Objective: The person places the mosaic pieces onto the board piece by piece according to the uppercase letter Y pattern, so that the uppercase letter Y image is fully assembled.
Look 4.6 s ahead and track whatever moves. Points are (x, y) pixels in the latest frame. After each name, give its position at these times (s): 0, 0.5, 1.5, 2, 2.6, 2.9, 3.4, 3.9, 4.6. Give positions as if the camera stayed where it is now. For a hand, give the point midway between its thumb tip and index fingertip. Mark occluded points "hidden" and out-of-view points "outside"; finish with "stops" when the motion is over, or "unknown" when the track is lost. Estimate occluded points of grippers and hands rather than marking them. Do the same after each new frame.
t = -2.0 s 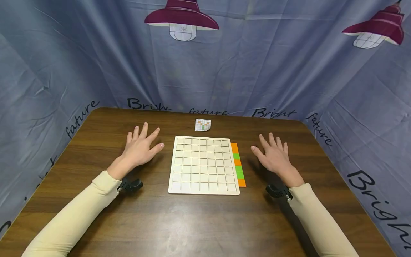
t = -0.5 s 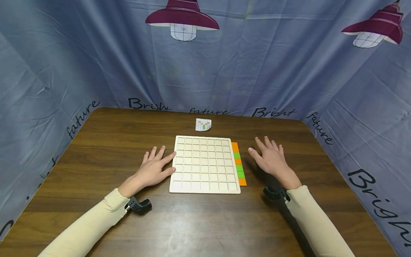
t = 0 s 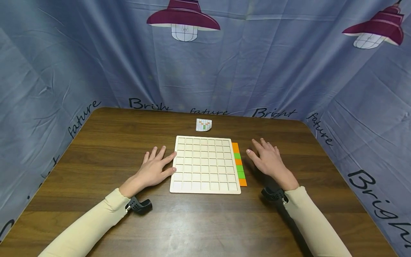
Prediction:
right hand: (255, 145) (249, 147) (241, 154) (241, 155) (242, 157) (241, 157) stops

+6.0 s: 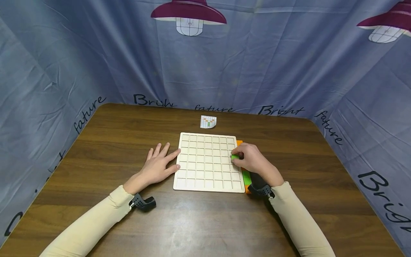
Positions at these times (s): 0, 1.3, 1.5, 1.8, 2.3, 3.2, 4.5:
green square mosaic tile: (234, 157) (209, 176) stops
right hand: (236, 158) (210, 177) (210, 177) (210, 176) (210, 176) (210, 175) (249, 173)

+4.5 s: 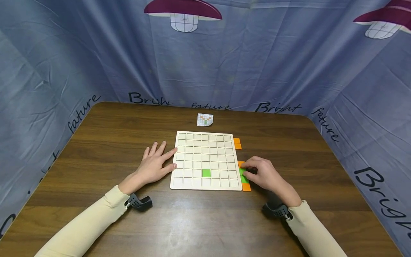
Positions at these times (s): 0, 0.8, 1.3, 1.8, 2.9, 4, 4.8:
green square mosaic tile: (243, 172) (243, 171) (243, 169) (244, 170) (245, 170) (241, 166) (224, 163)
right hand: (246, 171) (245, 171) (245, 169) (247, 170) (247, 170) (243, 167) (226, 164)

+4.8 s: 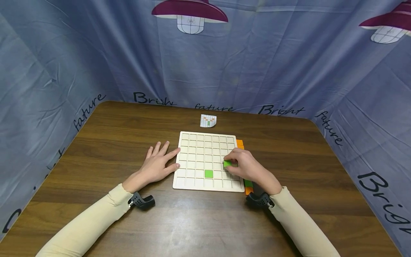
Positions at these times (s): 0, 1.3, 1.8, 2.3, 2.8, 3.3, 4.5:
green square mosaic tile: (227, 164) (209, 165) stops
right hand: (229, 165) (211, 165) (210, 165) (211, 165) (210, 165) (210, 165) (245, 171)

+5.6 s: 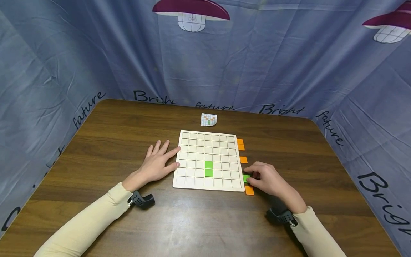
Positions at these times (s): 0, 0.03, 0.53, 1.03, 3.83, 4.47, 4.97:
green square mosaic tile: (247, 178) (247, 178) (247, 177) (246, 177) (210, 155) stops
right hand: (250, 176) (250, 176) (249, 179) (248, 178) (212, 155) stops

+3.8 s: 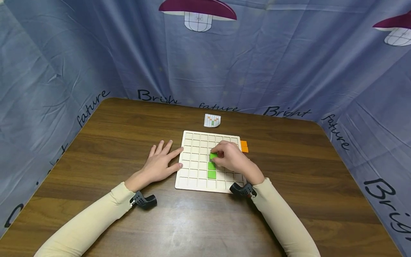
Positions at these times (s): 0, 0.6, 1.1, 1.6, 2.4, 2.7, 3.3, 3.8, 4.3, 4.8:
right hand: (216, 157) (214, 158) (214, 157) (214, 158) (214, 158) (220, 156) (243, 158) (255, 170) (259, 186) (257, 192)

